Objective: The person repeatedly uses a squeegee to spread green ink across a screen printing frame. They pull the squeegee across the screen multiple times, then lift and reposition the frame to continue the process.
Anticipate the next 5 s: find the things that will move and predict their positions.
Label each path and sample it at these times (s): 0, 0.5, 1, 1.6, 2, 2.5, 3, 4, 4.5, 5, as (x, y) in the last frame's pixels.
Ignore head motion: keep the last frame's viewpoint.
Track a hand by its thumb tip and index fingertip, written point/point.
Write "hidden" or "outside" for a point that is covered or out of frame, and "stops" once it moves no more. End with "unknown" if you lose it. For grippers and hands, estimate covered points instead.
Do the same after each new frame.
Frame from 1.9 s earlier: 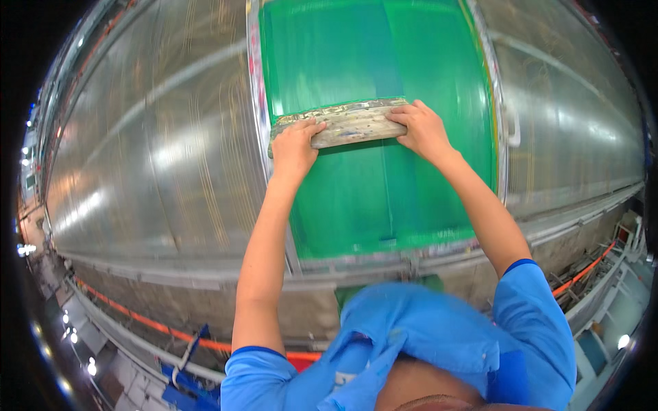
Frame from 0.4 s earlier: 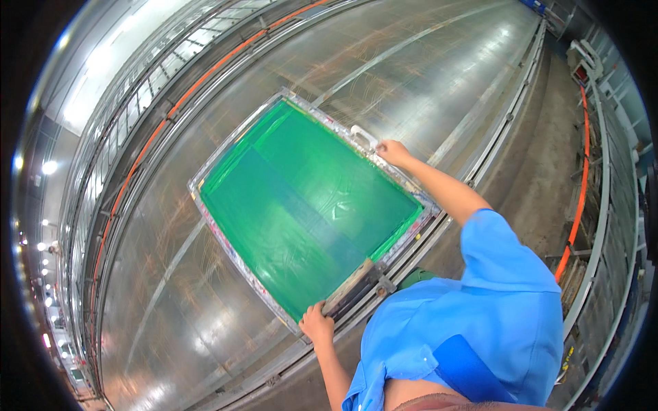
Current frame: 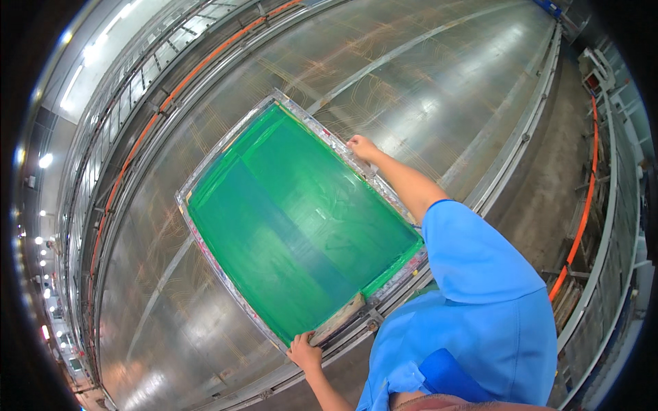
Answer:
wooden squeegee: (335, 321) (335, 318) (338, 321) (330, 321) (298, 337) (294, 333) (331, 285) (228, 161) (310, 263) (336, 292)
green screen printing frame: (293, 216) (295, 222) (296, 220) (287, 234) (281, 259) (279, 252) (279, 247) stops
left hand: (311, 347)/(312, 334) (312, 344)/(314, 332) (316, 345)/(317, 334) (312, 345)/(310, 334) (278, 359)/(277, 347) (284, 347)/(274, 344) (332, 296)/(313, 294) (224, 174)/(219, 166) (301, 281)/(301, 266) (320, 313)/(314, 302)
right hand: (344, 143)/(347, 143) (349, 138)/(351, 138) (352, 140)/(354, 139) (329, 135)/(330, 132) (311, 165)/(311, 163) (314, 158)/(314, 155) (313, 159)/(313, 153) (251, 141)/(244, 139) (345, 245)/(332, 238) (366, 278)/(361, 268)

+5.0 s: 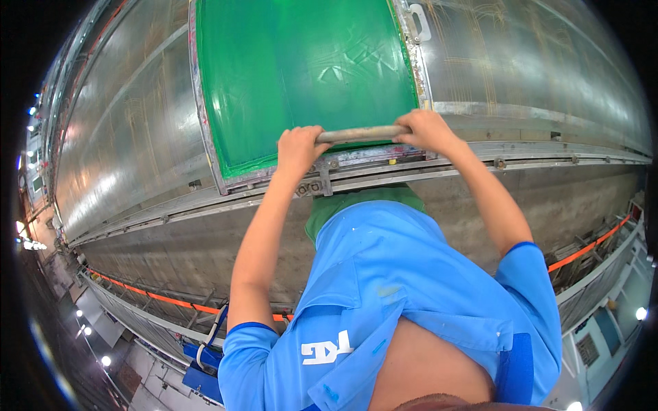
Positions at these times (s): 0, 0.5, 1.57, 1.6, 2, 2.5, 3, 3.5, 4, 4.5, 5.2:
wooden squeegee: (355, 135) (261, 18) (284, 176) (285, 178) (286, 169) (294, 165) (269, 169) (186, 194) (184, 186) (182, 131) outside
green screen printing frame: (306, 64) (306, 64) (306, 64) (306, 64) (316, 61) (319, 43) (297, 52) (213, 102) (213, 107) (218, 95) (218, 95)
left hand: (322, 149)/(322, 134) (239, 29)/(233, 21) (255, 196)/(260, 176) (256, 201)/(261, 181) (252, 188)/(258, 172) (259, 177)/(263, 164) (235, 190)/(238, 175) (166, 210)/(166, 198) (175, 198)/(167, 193) (166, 144)/(165, 138) (182, 15)/(186, 3)
right hand: (398, 140)/(398, 128) (297, 5)/outside (328, 185)/(318, 164) (330, 193)/(320, 172) (429, 8)/(433, 11) outside outside (276, 22)/(277, 19) (270, 22)/(274, 16) (276, 34)/(279, 29) outside

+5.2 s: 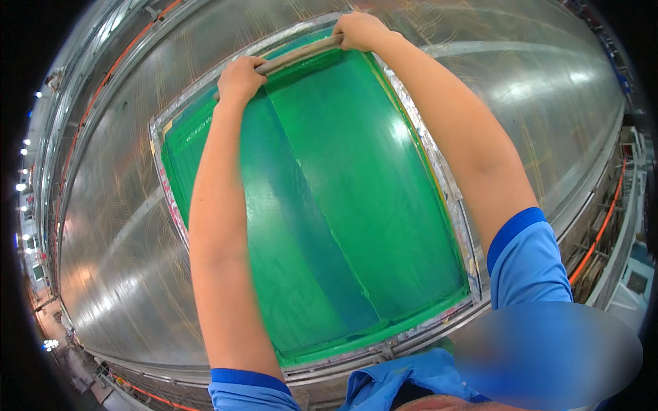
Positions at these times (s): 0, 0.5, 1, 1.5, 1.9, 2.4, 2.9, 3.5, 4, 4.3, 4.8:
wooden squeegee: (291, 59) (390, 269) (406, 298) (250, 181) (214, 103) (307, 311) (338, 343) (340, 342) (356, 336) (320, 349) (321, 354)
green screen printing frame: (314, 195) (314, 195) (314, 195) (314, 195) (314, 195) (314, 195) (318, 193) (326, 170) (331, 178) (312, 199) (318, 205)
left hand: (262, 80)/(266, 62) (360, 290)/(371, 273) (384, 319)/(371, 306) (229, 205)/(220, 188) (187, 134)/(188, 120) (277, 333)/(282, 317) (305, 364)/(309, 351) (315, 356)/(317, 347) (323, 360)/(323, 347) (288, 375)/(288, 361) (293, 373)/(287, 365)
right hand: (347, 45)/(334, 37) (446, 262)/(436, 248) (449, 290)/(449, 274) (301, 155)/(303, 133) (256, 79)/(244, 73) (365, 308)/(348, 298) (446, 149)/(449, 132) (443, 98)/(444, 94) (451, 81)/(445, 75) (430, 96)/(424, 91) (448, 105)/(445, 98)

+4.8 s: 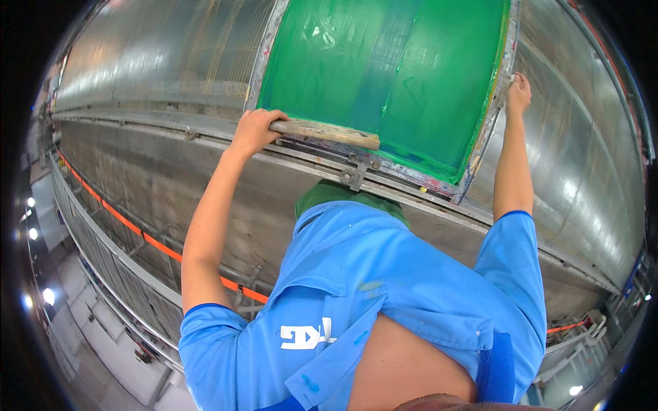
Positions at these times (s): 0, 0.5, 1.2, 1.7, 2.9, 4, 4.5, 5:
wooden squeegee: (319, 132) (333, 111) outside (343, 46) outside (402, 162) (416, 162) (440, 161)
green screen printing frame: (389, 64) (385, 52) (385, 52) (385, 52) (385, 52) (385, 52) (397, 36) (405, 45)
left hand: (279, 133)/(284, 119) (308, 112)/(293, 93) outside (305, 56)/(324, 40) outside (357, 160)/(378, 149) (376, 157)/(391, 148) (405, 157)/(416, 152)
right hand: (516, 75)/(516, 74) (510, 77)/(513, 72) outside (396, 74)/(391, 55) outside (509, 90)/(516, 88) (510, 48)/(508, 49) (524, 65)/(521, 60)

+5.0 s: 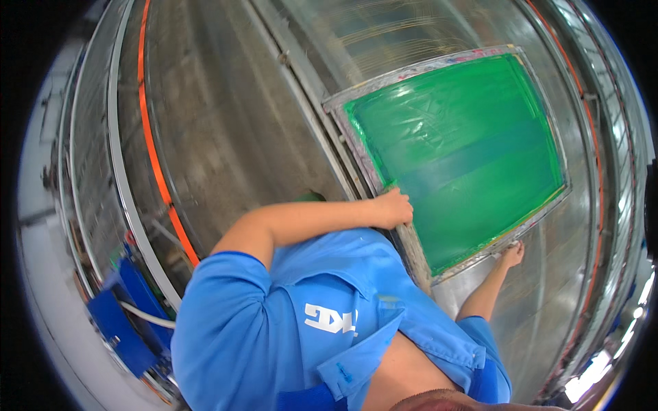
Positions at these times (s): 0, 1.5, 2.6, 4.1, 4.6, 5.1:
wooden squeegee: (411, 247) (413, 227) (553, 151) (477, 131) (537, 87) (410, 117)
green screen printing frame: (463, 156) (441, 144) (450, 140) stops
left hand: (393, 222)/(402, 227) (394, 206)/(397, 189) (545, 128)/(549, 123) (467, 103)/(467, 92) (520, 61)/(524, 59) (369, 80)/(394, 86)
right hand: (518, 243)/(519, 238) (512, 238)/(515, 233) (554, 188)/(558, 187) (494, 169)/(496, 169) (546, 122)/(551, 121) (420, 175)/(434, 160)

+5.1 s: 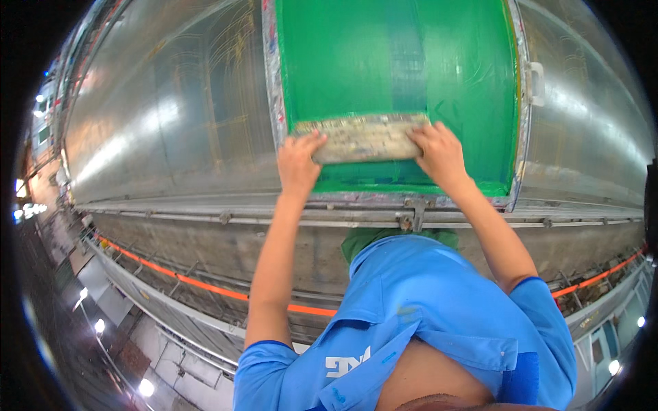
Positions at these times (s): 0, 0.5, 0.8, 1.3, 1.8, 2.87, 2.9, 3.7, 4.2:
wooden squeegee: (360, 139) (368, 188) (371, 188) (376, 186) (295, 186) (278, 183) (278, 182) outside (263, 160)
green screen printing frame: (399, 74) (396, 69) (400, 60) (412, 47) (338, 63) (322, 92) stops
left hand: (311, 160)/(323, 139) (316, 205)/(328, 185) (324, 199)/(329, 184) (330, 199)/(333, 185) (256, 203)/(258, 189) (258, 195)/(239, 185) (258, 193)/(241, 181) (224, 16)/(229, 4) (241, 176)/(246, 160)
right hand: (421, 154)/(412, 135) (536, 60)/(543, 54) (525, 49)/(524, 52) (543, 41)/(541, 46) (460, 19)/(460, 16) (445, 54)/(449, 46) (446, 56)/(452, 47) outside (309, 174)/(299, 157)

